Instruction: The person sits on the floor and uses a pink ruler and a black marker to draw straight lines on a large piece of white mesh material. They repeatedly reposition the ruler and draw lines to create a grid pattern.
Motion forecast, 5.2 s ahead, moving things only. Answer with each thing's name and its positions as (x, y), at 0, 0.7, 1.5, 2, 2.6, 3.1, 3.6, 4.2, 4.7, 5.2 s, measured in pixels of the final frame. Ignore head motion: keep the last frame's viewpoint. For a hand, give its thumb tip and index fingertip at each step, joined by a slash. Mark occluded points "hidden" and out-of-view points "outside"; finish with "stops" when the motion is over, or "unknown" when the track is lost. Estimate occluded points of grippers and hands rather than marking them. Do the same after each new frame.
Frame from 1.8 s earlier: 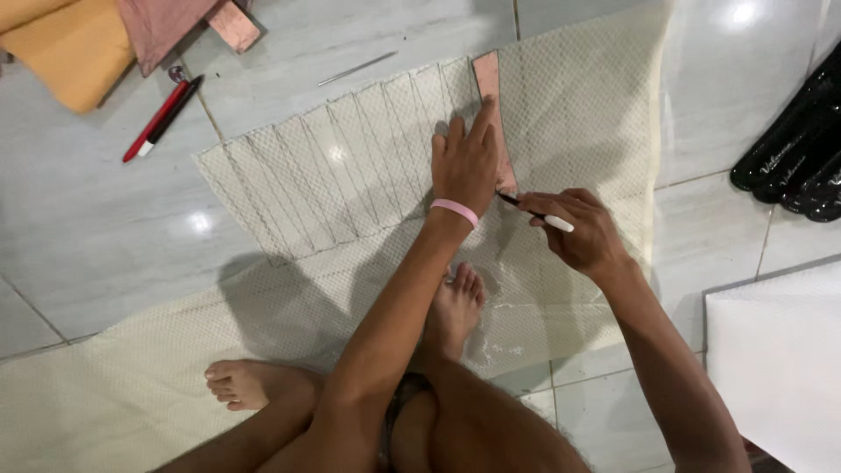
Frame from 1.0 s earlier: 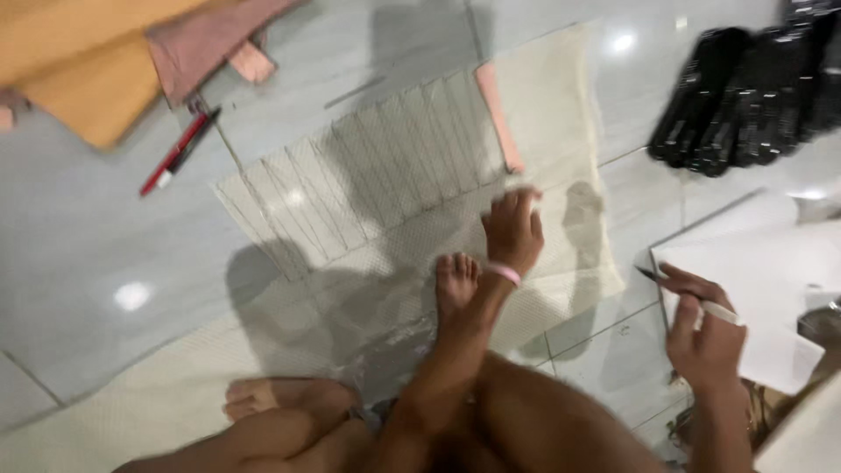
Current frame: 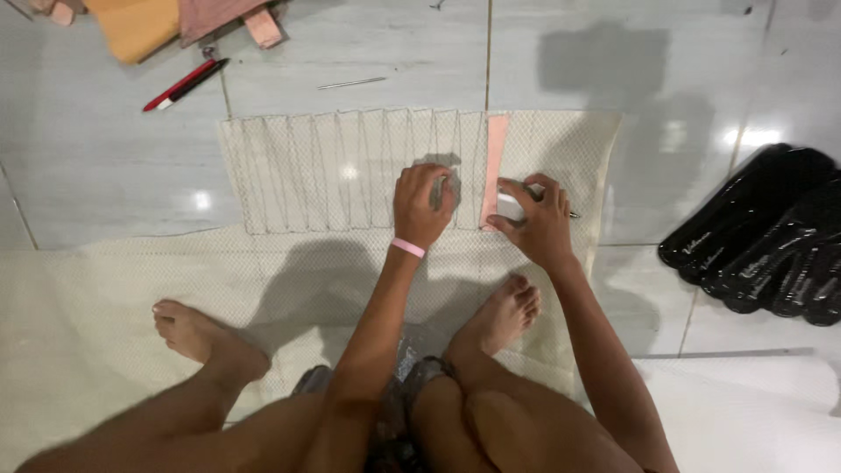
pink strip ruler template: (493, 171) (498, 176) (504, 179) (504, 174) (502, 174) (507, 152) (505, 179) (503, 179) (508, 182) (523, 182)
black marker with white cap: (539, 205) (544, 209) (605, 166) (498, 223) (522, 138) (552, 126) (524, 259) (510, 259) (542, 262) (558, 259)
left hand: (445, 184)/(445, 174) (488, 215)/(492, 171) (517, 213)/(522, 190) (198, 294)/(200, 305) (498, 214)/(521, 176) (511, 193)/(511, 178) (485, 195)/(500, 171) (487, 203)/(505, 167) (498, 223)/(510, 177) (510, 225)/(520, 180)
right hand: (492, 225)/(503, 187) (495, 228)/(507, 193) (568, 170)/(589, 149) (504, 232)/(489, 234) (525, 149)/(513, 148) (549, 132)/(545, 131) (522, 265)/(513, 247) (511, 268)/(503, 250) (541, 262)/(537, 248) (559, 259)/(553, 246)

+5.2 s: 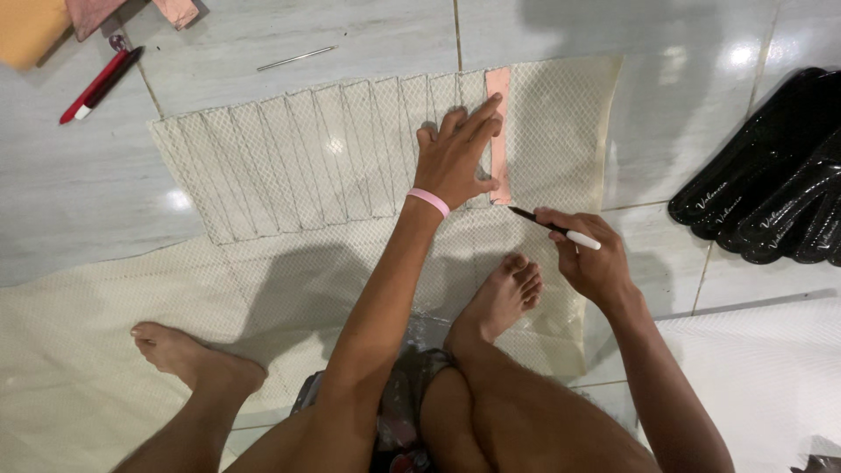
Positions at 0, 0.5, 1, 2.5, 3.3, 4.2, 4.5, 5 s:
pink strip ruler template: (499, 138) (501, 138) (499, 139) (500, 135) (502, 136) (506, 141) (526, 135) (527, 135)
black marker with white cap: (553, 227) (560, 222) (565, 217) (509, 62) (524, 173) (563, 232) (583, 224) (593, 220)
left hand: (493, 193)/(496, 136) (495, 195)/(500, 142) (495, 194)/(499, 141) (500, 175)/(514, 137) (490, 182)/(490, 136) (506, 193)/(499, 154) (520, 192)/(521, 142) (520, 195)/(520, 148)
right hand: (554, 227)/(544, 213) (557, 221)/(549, 207) (563, 217)/(555, 202) (526, 75)/(508, 83) (546, 184)/(522, 166) (561, 231)/(556, 220) (577, 220)/(572, 211) (587, 215)/(581, 205)

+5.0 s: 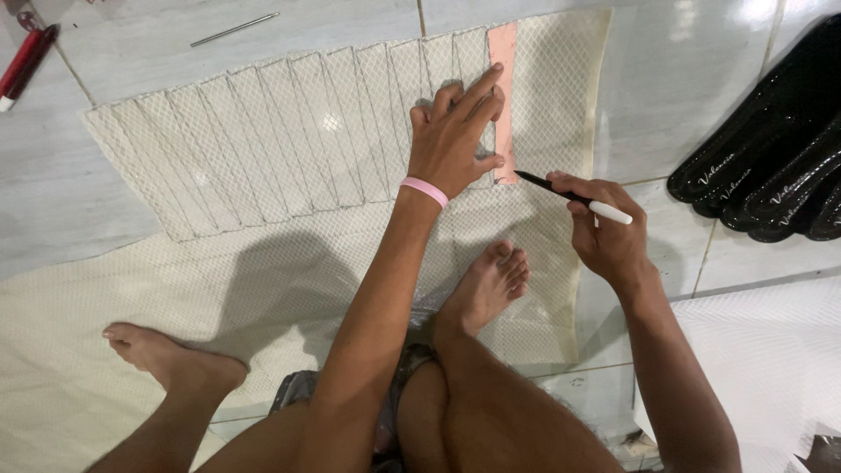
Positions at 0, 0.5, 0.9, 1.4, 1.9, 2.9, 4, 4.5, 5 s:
pink strip ruler template: (503, 104) (504, 106) (504, 104) (504, 83) (507, 96) (499, 79) (502, 106) (501, 106) (528, 106)
black marker with white cap: (573, 197) (576, 194) (583, 189) (618, 123) (492, 165) (530, 24) (527, 212) (533, 210) (594, 202)
left hand: (499, 171)/(496, 118) (500, 172)/(493, 130) (499, 171)/(493, 130) (516, 135)/(517, 113) (537, 152)/(544, 107) (527, 119)/(507, 98) (501, 162)/(504, 101) (500, 164)/(502, 104) (523, 166)/(527, 103)
right hand: (567, 191)/(560, 181) (570, 189)/(564, 178) (577, 184)/(573, 171) (597, 123)/(586, 116) (505, 185)/(497, 179) (535, 32)/(530, 48) (528, 221)/(520, 205) (531, 213)/(522, 200) (590, 199)/(581, 186)

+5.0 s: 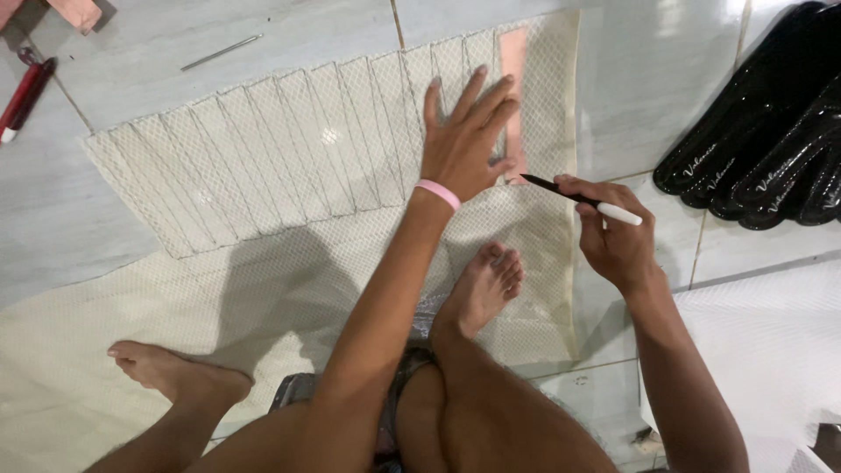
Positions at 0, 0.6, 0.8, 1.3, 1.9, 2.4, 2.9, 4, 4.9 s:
pink strip ruler template: (514, 108) (518, 104) (518, 103) (518, 103) (515, 96) (512, 98) (511, 71) (511, 101) (540, 95)
black marker with white cap: (581, 198) (602, 193) (599, 192) (605, 183) (512, 154) (530, 51) (570, 1) (577, 196) (626, 193)
left hand: (512, 166)/(512, 104) (516, 167)/(517, 104) (516, 168)/(518, 106) (517, 167)/(518, 103) (543, 151)/(539, 109) (534, 138)/(530, 98) (526, 115)/(513, 94) (506, 161)/(504, 97) (535, 160)/(535, 98)
right hand: (577, 195)/(567, 183) (602, 186)/(594, 178) (599, 185)/(592, 177) (606, 177)/(598, 167) (514, 168)/(515, 168) (533, 76)/(518, 73) (556, 11)/(554, 11) (570, 194)/(565, 181) (624, 185)/(616, 178)

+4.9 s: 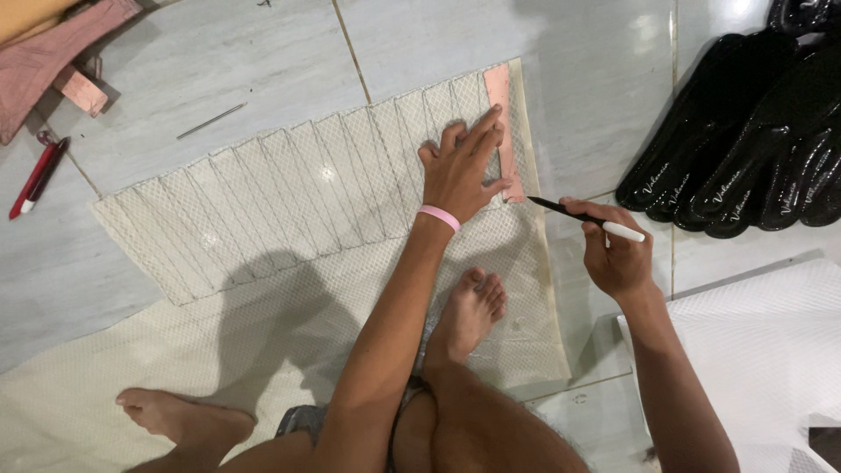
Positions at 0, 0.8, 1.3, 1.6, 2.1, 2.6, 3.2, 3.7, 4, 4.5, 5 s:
pink strip ruler template: (505, 134) (503, 137) (502, 128) (503, 128) (501, 128) (495, 110) (499, 138) stops
black marker with white cap: (586, 218) (595, 201) (590, 137) (501, 181) (516, 116) (528, 62) (560, 87) (537, 104) (575, 120) (546, 92) (558, 236)
left hand: (508, 191)/(501, 137) (506, 193)/(497, 144) (506, 187)/(513, 157) (530, 180)/(528, 147) (506, 185)/(515, 158) (509, 167)/(506, 140) (492, 174)/(491, 136) (491, 174)/(489, 139) (496, 181)/(491, 143) stops
right hand: (584, 211)/(576, 204) (594, 195)/(584, 188) (575, 146)/(561, 137) (514, 202)/(504, 200) (533, 133)/(525, 131) (525, 68)/(518, 65) (555, 85)/(548, 76) (531, 110)/(525, 94) (572, 121)/(564, 105) (541, 93)/(537, 82) (550, 238)/(542, 226)

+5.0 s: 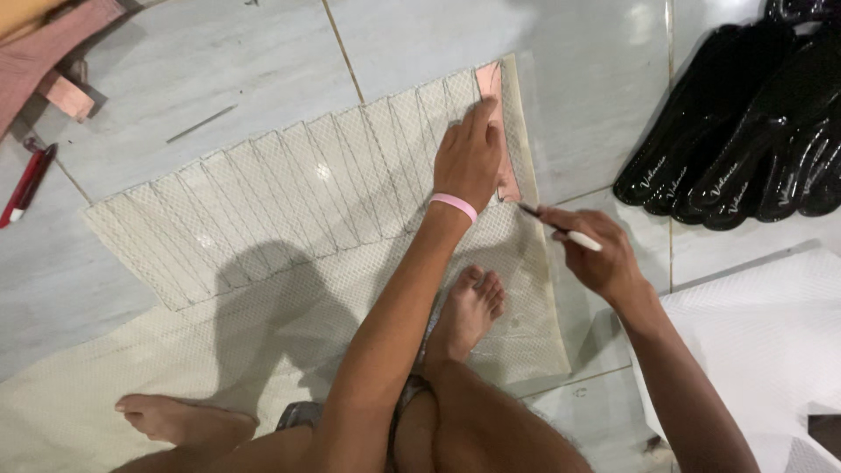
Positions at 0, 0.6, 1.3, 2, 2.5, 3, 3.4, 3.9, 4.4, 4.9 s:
pink strip ruler template: (501, 131) (497, 129) (248, 254) (91, 301) (23, 310) (65, 395) (37, 411) (35, 412) hidden hidden
black marker with white cap: (560, 227) (570, 216) (439, 317) (430, 268) (283, 313) (305, 283) (329, 259) (354, 242) (404, 233) (443, 233)
left hand: (499, 171)/(490, 135) (496, 164)/(511, 130) (185, 286)/(229, 264) (75, 337)/(41, 324) (31, 352)/(23, 357) (166, 370)/(158, 372) (165, 349)/(158, 349) (166, 343)/(170, 341) (158, 354)/(159, 351) (159, 344)/(148, 349)
right hand: (551, 229)/(543, 218) (563, 215)/(556, 204) (455, 300)/(450, 296) (421, 273)/(414, 255) (276, 328)/(249, 293) (285, 285)/(269, 253) (303, 254)/(303, 217) (330, 234)/(337, 201) (382, 216)/(401, 189) (429, 221)/(467, 191)

